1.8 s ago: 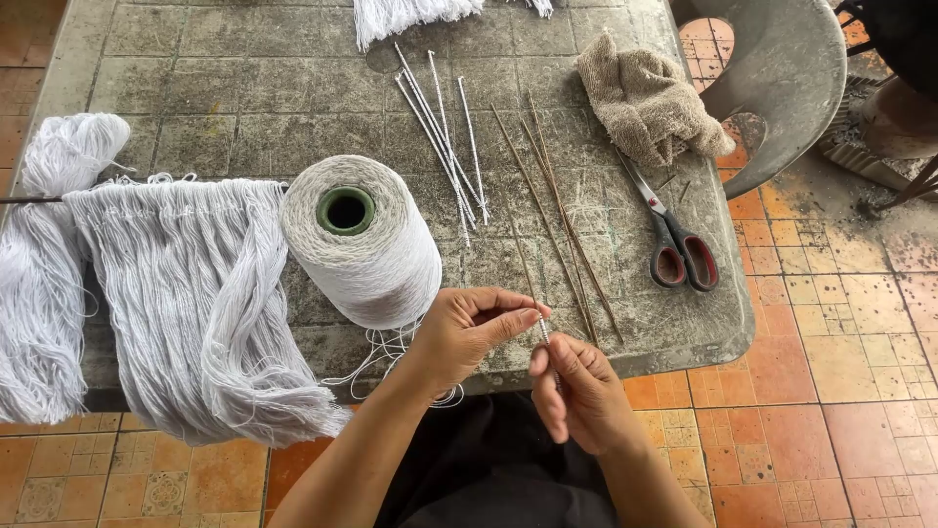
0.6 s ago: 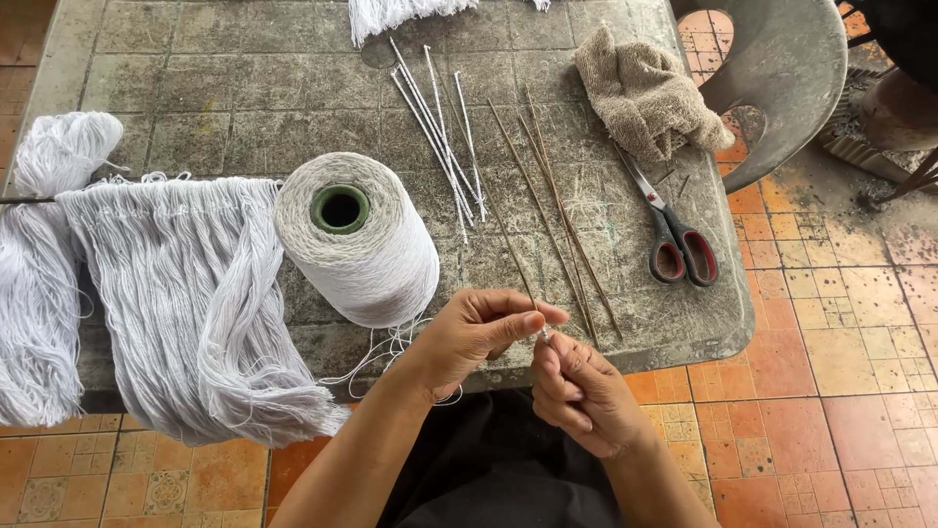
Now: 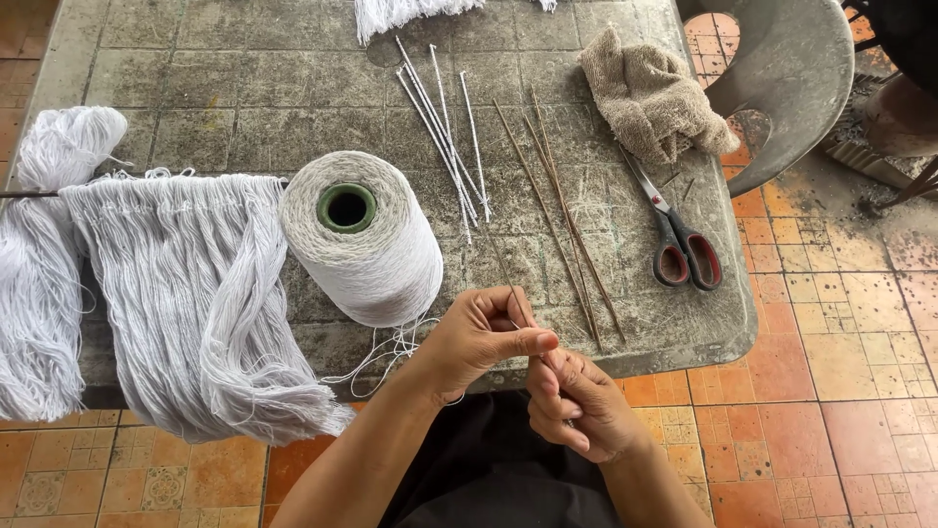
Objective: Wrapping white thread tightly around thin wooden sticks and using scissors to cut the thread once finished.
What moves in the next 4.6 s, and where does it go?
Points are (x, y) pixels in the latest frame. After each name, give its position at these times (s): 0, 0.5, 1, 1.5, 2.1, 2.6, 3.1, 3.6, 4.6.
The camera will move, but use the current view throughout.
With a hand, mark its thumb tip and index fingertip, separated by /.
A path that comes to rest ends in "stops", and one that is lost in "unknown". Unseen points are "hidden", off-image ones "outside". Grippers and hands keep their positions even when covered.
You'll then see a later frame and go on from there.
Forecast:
thin wooden stick partly wrapped in white thread: (519, 304) (525, 299) (511, 271) (494, 272) (543, 286) (539, 289) (539, 292) (522, 294) (534, 301)
left hand: (551, 342)/(525, 342) (549, 338)/(522, 336) (552, 332)/(545, 341) (551, 336)/(553, 339) (548, 324)/(555, 319) (548, 319)/(560, 316) (550, 320)/(557, 319) (556, 330)/(525, 332) (542, 323)/(559, 322)
right hand: (553, 355)/(551, 392) (556, 352)/(554, 389) (550, 336)/(552, 341) (558, 332)/(566, 333) (565, 336)/(550, 368) (564, 332)/(548, 363) (563, 334)/(549, 366) (555, 338)/(537, 371) (562, 347)/(561, 387)

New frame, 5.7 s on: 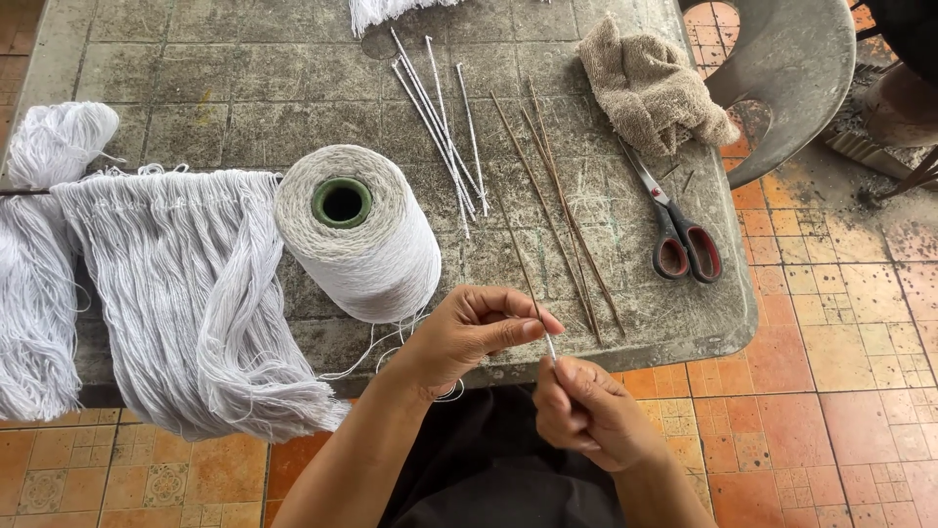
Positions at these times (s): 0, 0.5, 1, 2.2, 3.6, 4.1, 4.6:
left hand: (541, 329)/(555, 332) (542, 315)/(553, 309) (534, 307)/(541, 303) (531, 308)/(538, 304) (535, 313)/(540, 306) (533, 300)/(537, 300) (532, 310)/(534, 307)
right hand: (562, 363)/(564, 406) (558, 332)/(539, 361) (553, 324)/(538, 352) (546, 322)/(528, 344) (542, 320)/(549, 307) (557, 323)/(541, 345) (542, 332)/(543, 346)

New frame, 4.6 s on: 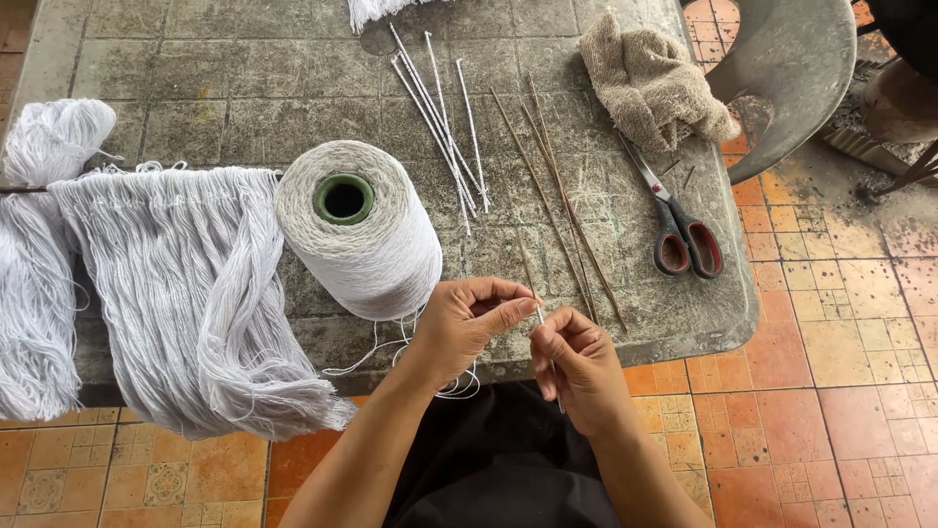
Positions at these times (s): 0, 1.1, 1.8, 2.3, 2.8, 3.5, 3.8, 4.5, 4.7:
thin wooden stick partly wrapped in white thread: (531, 283) (527, 302) (522, 304) (521, 307) (535, 303) (534, 305) (531, 304) stops
left hand: (532, 308)/(534, 305) (538, 321)/(542, 324) (537, 323)/(523, 321) (524, 320)/(545, 293) (540, 318)/(544, 320) (541, 304)/(534, 299) stops
right hand: (542, 330)/(544, 344) (552, 338)/(546, 380) (548, 349)/(555, 391) (552, 353)/(559, 394) (546, 337)/(532, 350) (547, 318)/(520, 338) (518, 338)/(535, 326) (518, 326)/(534, 325) (544, 311)/(530, 328)

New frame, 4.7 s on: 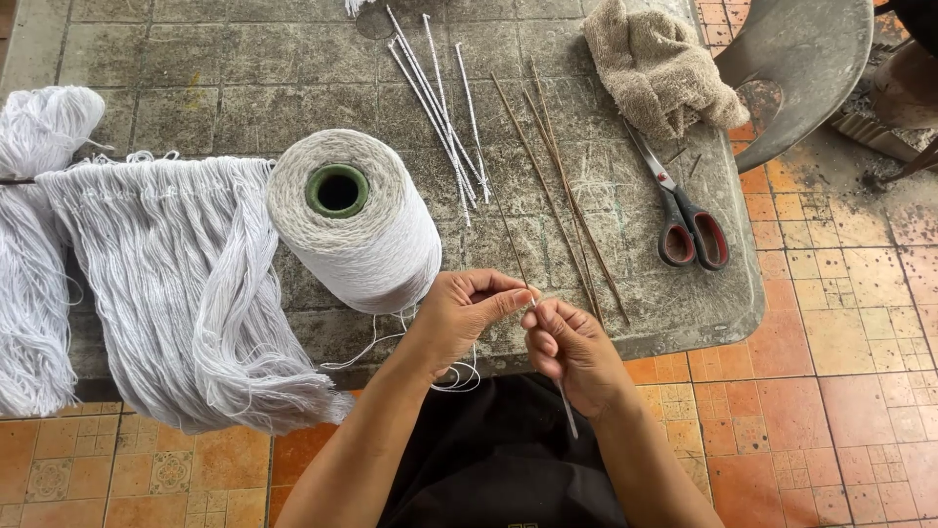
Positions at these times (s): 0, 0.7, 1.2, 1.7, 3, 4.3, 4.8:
thin wooden stick partly wrapped in white thread: (528, 289) (529, 300) (518, 305) (521, 316) (529, 307) (531, 297) (530, 294)
left hand: (536, 289)/(535, 288) (545, 301)/(548, 301) (540, 312)/(524, 314) (526, 307)/(497, 317) (522, 303)/(539, 296) (541, 300)/(543, 297) (538, 293)/(540, 291)
right hand: (544, 302)/(529, 320) (546, 313)/(527, 342) (538, 329)/(534, 367) (538, 341)/(543, 375) (547, 338)/(536, 359) (542, 317)/(526, 333) (533, 332)/(537, 324)

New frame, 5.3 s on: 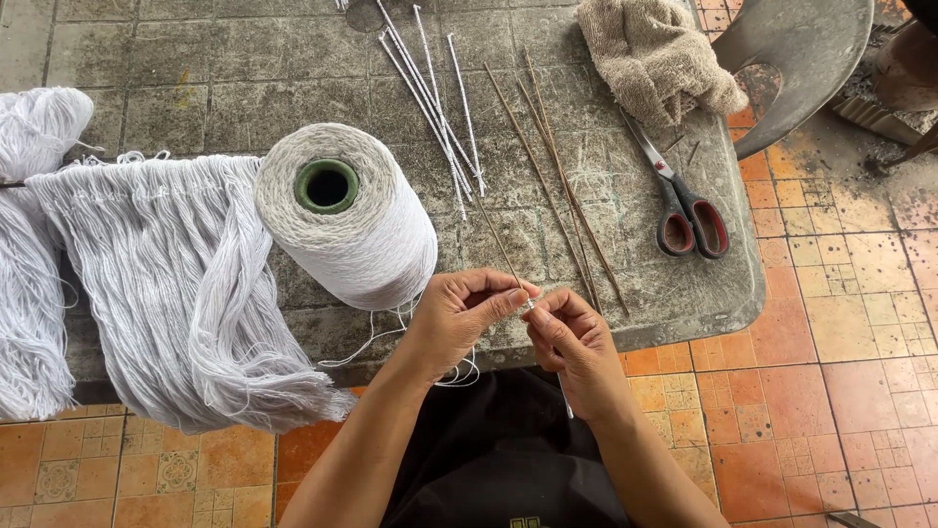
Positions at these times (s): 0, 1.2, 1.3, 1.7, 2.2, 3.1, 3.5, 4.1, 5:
thin wooden stick partly wrapped in white thread: (522, 287) (522, 303) (525, 307) (531, 289) (530, 292) (590, 335) (635, 313) (599, 277) (540, 276)
loose strand of white thread: (394, 330) (389, 328) (390, 329) (393, 329) (391, 328) (397, 337) (432, 331) (391, 339) (403, 330)
left hand: (532, 292)/(533, 286) (525, 300)/(533, 284) (537, 297)/(545, 295) (524, 286)/(525, 287) (520, 300)/(526, 295) (573, 322)/(583, 329) (603, 358)/(580, 367) (533, 328)/(551, 229) (539, 281)/(550, 276)
right hand: (537, 308)/(531, 315) (550, 324)/(535, 359) (552, 327)/(539, 361) (536, 309)/(537, 291) (545, 305)/(541, 309) (610, 328)/(595, 333) (620, 320)/(616, 317) (592, 282)/(595, 274) (553, 293)/(537, 316)

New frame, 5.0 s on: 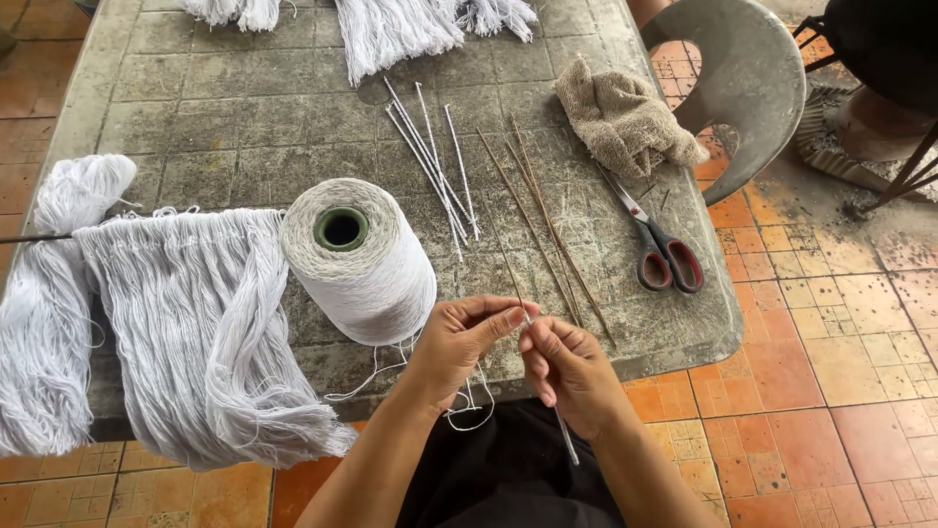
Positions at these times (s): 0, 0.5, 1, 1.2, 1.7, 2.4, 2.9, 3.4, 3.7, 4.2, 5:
thin wooden stick partly wrapped in white thread: (525, 312) (519, 317) (514, 323) (518, 323) (513, 327) (518, 332) (530, 314) (523, 321) (520, 318) (518, 316) (513, 333)
left hand: (523, 316)/(534, 312) (528, 316)/(522, 323) (523, 311)/(488, 319) (511, 309)/(534, 309) (512, 313)/(516, 321) (513, 319)/(508, 323) (519, 312)/(526, 305) (522, 310)/(526, 305) (518, 315)/(522, 309) (511, 310)/(512, 306) (527, 326)/(511, 326)
right hand: (538, 328)/(525, 350) (536, 326)/(521, 355) (528, 343)/(525, 375) (536, 343)/(530, 377) (532, 351)/(530, 390) (533, 349)/(523, 371) (532, 333)/(536, 336) (536, 337)/(522, 343) (532, 333)/(523, 335) (520, 346)/(526, 339) (535, 343)/(515, 368)

